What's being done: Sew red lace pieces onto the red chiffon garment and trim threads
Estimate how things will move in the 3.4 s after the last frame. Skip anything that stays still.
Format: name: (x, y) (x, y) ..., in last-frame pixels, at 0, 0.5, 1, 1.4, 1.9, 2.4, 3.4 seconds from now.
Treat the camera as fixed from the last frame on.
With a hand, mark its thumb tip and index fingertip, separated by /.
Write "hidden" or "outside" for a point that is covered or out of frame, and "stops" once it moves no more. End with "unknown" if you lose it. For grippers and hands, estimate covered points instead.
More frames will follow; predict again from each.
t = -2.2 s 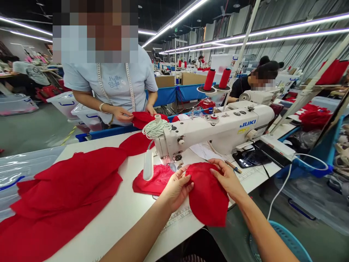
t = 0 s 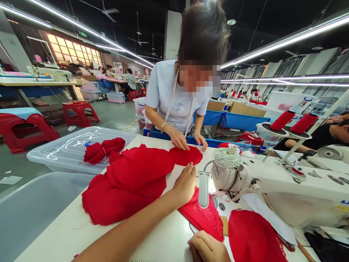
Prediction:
red lace-trimmed fabric piece: (203, 215) (203, 215) (203, 215) (203, 215) (203, 208) (216, 215) (219, 215)
left hand: (190, 179)/(197, 169) (182, 213)/(190, 199) (181, 214)/(190, 199) (181, 214)/(190, 200) (181, 198)/(183, 197) (199, 208)/(196, 212) (200, 214)/(202, 215)

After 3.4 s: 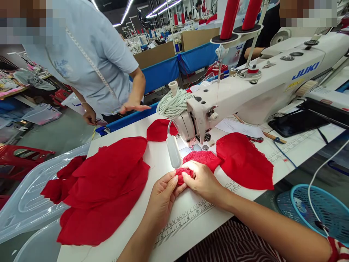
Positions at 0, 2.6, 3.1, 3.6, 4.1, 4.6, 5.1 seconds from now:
red lace-trimmed fabric piece: (196, 164) hidden (164, 192) (174, 195) (174, 197) (171, 196) (171, 194)
red lace-trimmed fabric piece: (244, 160) (244, 160) (244, 160) (237, 162) (243, 162) stops

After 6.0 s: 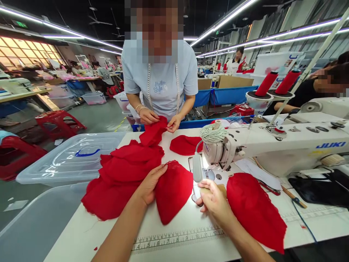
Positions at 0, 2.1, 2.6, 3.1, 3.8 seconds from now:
red lace-trimmed fabric piece: (173, 189) (187, 149) stops
red lace-trimmed fabric piece: (255, 210) (255, 210) (255, 210) (239, 208) (195, 230)
left hand: (170, 167)/(170, 166) (186, 137)/(184, 134) (173, 179)/(181, 170) (182, 218)/(187, 209) (181, 197)/(181, 203)

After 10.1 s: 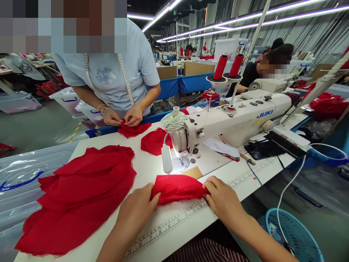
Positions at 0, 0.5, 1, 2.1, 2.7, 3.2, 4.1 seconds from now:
red lace-trimmed fabric piece: (179, 188) (174, 224) (180, 220) (186, 203) (185, 201) (185, 201) (184, 204)
red-handled thread snips: (230, 157) (230, 157) (230, 157) (230, 157) (232, 159) (226, 158) (186, 183)
left hand: (159, 196)/(152, 205) (175, 215)/(175, 219) (163, 201)/(165, 204) (178, 178)/(177, 176) (176, 177)/(175, 176) (178, 178)/(177, 180) (182, 182)/(178, 179)
right hand: (210, 196)/(206, 195) (182, 211)/(175, 205) (178, 195)/(174, 198) (244, 156)/(241, 155) (232, 157)/(229, 158) (229, 157)/(226, 157) (179, 182)/(179, 183)

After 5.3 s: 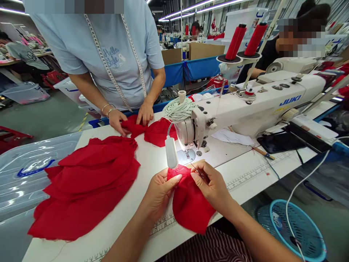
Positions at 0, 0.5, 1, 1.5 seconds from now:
red-handled thread snips: (201, 173) (192, 176) (190, 176) (195, 173)
left hand: (185, 175)/(185, 171) (185, 175)/(186, 173) (184, 175)/(184, 179) (183, 174)/(183, 182)

